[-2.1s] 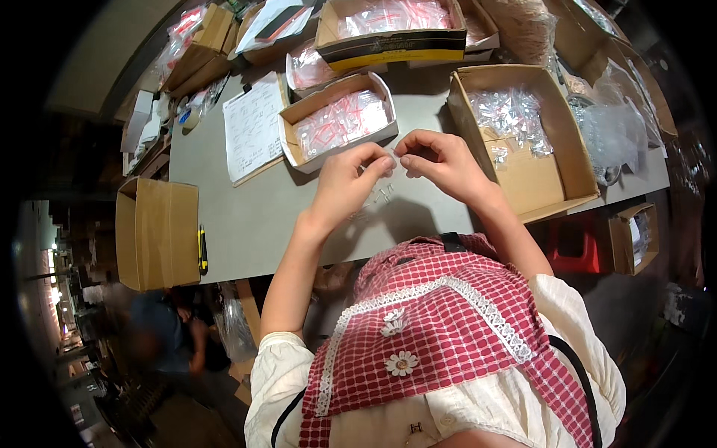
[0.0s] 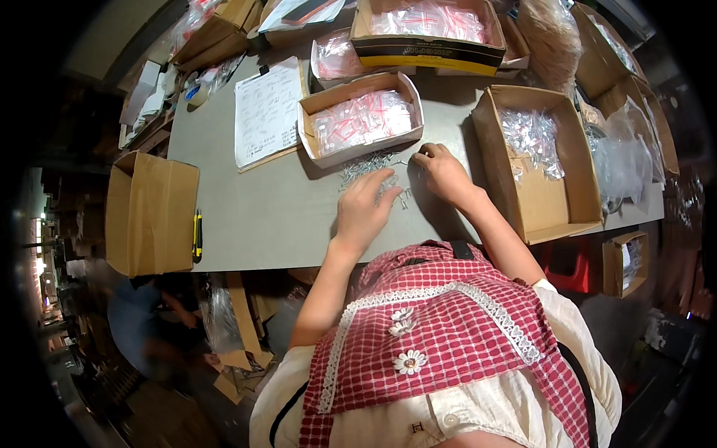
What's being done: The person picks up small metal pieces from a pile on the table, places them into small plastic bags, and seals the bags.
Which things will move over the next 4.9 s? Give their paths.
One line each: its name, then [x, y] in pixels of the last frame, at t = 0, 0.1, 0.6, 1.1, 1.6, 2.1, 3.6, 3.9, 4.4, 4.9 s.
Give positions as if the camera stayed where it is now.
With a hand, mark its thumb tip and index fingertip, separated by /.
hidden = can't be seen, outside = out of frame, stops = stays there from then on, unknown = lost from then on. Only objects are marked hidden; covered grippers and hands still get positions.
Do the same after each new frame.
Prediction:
left hand: [397, 190]/[390, 173] [396, 192]/[388, 176] [395, 202]/[390, 182] [398, 201]/[390, 182] [400, 202]/[393, 183] [396, 204]/[390, 172] [390, 185]/[389, 188] [388, 176]/[384, 180] [396, 183]/[389, 181] [390, 188]/[381, 178]
right hand: [432, 174]/[419, 160] [431, 180]/[421, 172] [406, 193]/[403, 183] [419, 194]/[413, 184] [425, 186]/[424, 175] [408, 196]/[400, 184] [414, 181]/[419, 184] [409, 186]/[406, 185] [409, 183]/[410, 189] [416, 168]/[407, 182]

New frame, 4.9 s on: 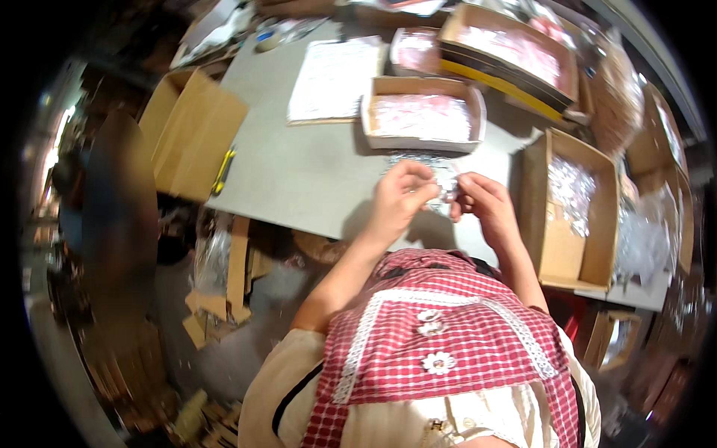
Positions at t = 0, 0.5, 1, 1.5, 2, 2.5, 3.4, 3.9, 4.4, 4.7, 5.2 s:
small clear zip bag: hidden hidden hidden [448, 185] [448, 198] [457, 197] [458, 206] [454, 205] [430, 201] [386, 224] [379, 248]
left hand: [437, 188]/[431, 176] [434, 133]/[424, 126] [431, 117]/[429, 117] [444, 193]/[446, 169] [438, 203]/[438, 186] [453, 200]/[443, 205] [457, 207]/[447, 214] [449, 213]/[446, 189] [427, 218]/[422, 192] [389, 234]/[376, 212] [391, 261]/[382, 245]
right hand: [467, 179]/[453, 188] [566, 187]/[557, 175] [510, 183]/[505, 177] [455, 194]/[454, 180] [450, 204]/[456, 208] [451, 201]/[464, 205] [462, 201]/[473, 209] [458, 191]/[468, 201] [435, 192]/[449, 199] [397, 219]/[394, 215] [393, 252]/[382, 249]

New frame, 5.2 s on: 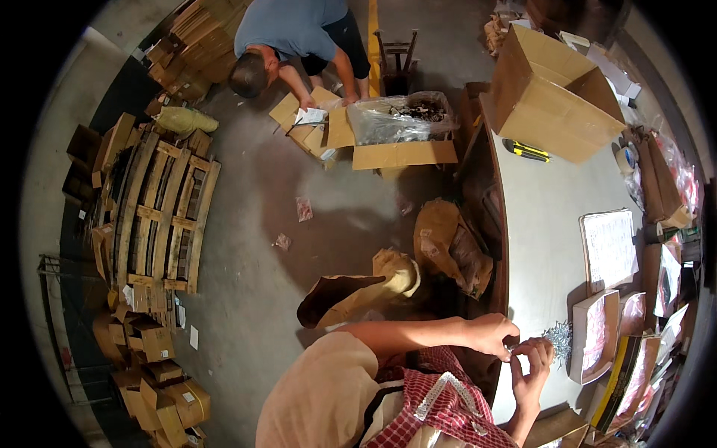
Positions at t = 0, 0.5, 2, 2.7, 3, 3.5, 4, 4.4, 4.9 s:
small clear zip bag: [512, 345] [503, 367] [546, 327] [559, 358] [563, 360] [561, 368] [562, 366] [562, 384] hidden
left hand: [503, 357]/[509, 342] [501, 379]/[508, 359] [545, 336]/[551, 326] [554, 364]/[570, 355] [557, 364]/[574, 358] [558, 364]/[567, 361] [568, 361]/[565, 361] [573, 381]/[568, 381] [589, 333]/[588, 323]
right hand: [514, 360]/[518, 353] [509, 381]/[513, 376] [555, 354]/[559, 350] [567, 370]/[577, 366] [562, 377]/[576, 368] [563, 376]/[572, 372] [565, 372]/[564, 370] [571, 395]/[560, 400] [557, 434]/[556, 430]

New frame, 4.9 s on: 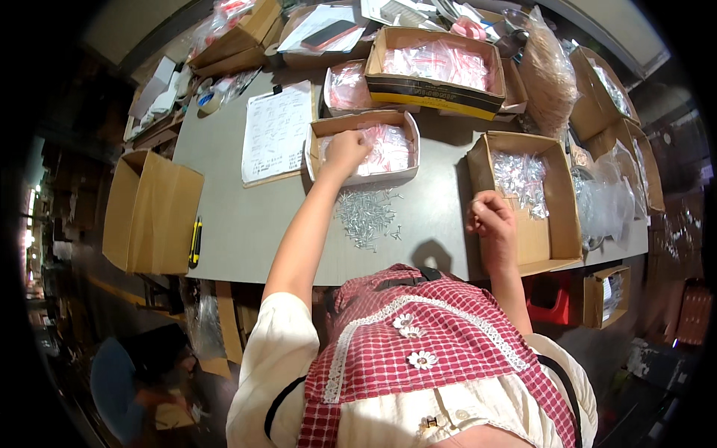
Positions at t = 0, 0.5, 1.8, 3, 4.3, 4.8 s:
small clear zip bag: hidden [332, 145] [349, 200] [382, 219] [379, 236] [384, 240]
left hand: [369, 147]/[360, 147] [341, 147]/[356, 149] [353, 193]/[342, 193] [374, 216]/[367, 207] [374, 227]/[373, 221] [380, 231]/[378, 230]
right hand: [479, 204]/[475, 203] [389, 168]/[393, 149] [377, 187]/[378, 181] [386, 223]/[391, 222] [387, 234]/[389, 235] [390, 239]/[396, 241]

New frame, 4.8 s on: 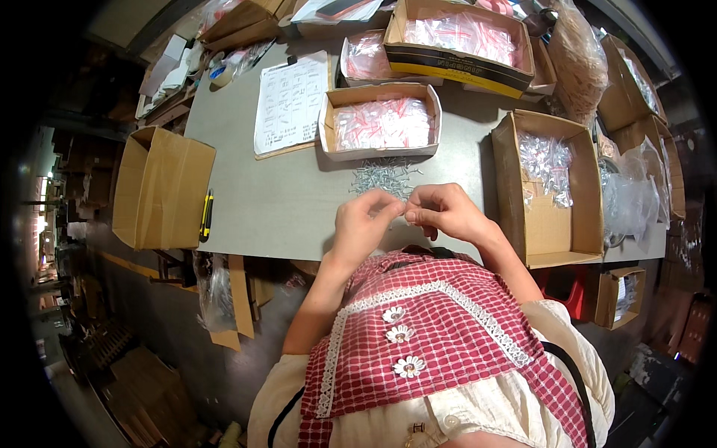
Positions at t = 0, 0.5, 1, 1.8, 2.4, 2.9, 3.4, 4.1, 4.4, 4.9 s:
small clear zip bag: [401, 216] [406, 208] [401, 212] [397, 206] [399, 201] [401, 200] [398, 200] [356, 209] [363, 207] [378, 202]
left hand: [397, 207]/[396, 206] [401, 210]/[399, 214] [397, 216]/[391, 215] [393, 215]/[395, 191] [387, 203]/[387, 198] [399, 210]/[396, 183] [400, 216]/[395, 188] [364, 209]/[348, 201] [372, 210]/[357, 198] [386, 206]/[373, 191]
right hand: [408, 216]/[414, 218] [401, 220]/[413, 223] [409, 209]/[416, 204] [402, 204]/[409, 206] [415, 199]/[412, 195] [407, 196]/[412, 194] [403, 196]/[411, 198] [401, 196]/[389, 164] [401, 176]/[400, 172] [419, 159]/[406, 165]

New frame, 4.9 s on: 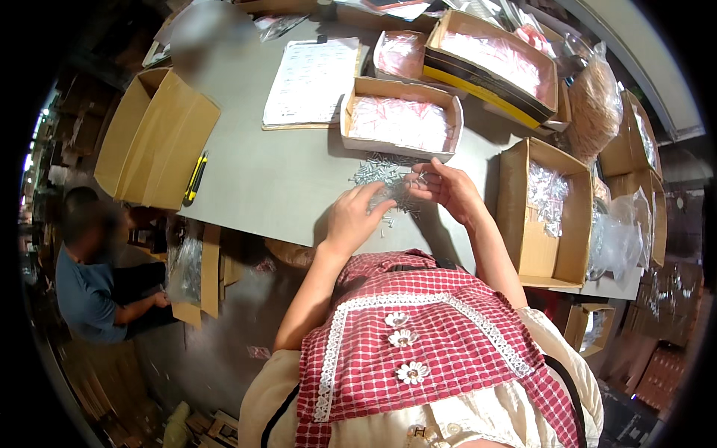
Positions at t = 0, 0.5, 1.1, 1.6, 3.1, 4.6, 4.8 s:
small clear zip bag: [383, 198] [396, 192] [402, 188] [402, 192] hidden hidden hidden
left hand: [391, 204]/[380, 186] [402, 198]/[392, 180] [411, 195]/[400, 175] [409, 196]/[404, 174] [409, 132]/[393, 111] [421, 179]/[420, 173] [426, 190]/[421, 193]
right hand: [432, 164]/[416, 168] [429, 169]/[418, 163] [419, 175]/[408, 163] [419, 189]/[407, 175] [514, 187]/[511, 187] [427, 197]/[441, 202] [422, 202]/[440, 208]

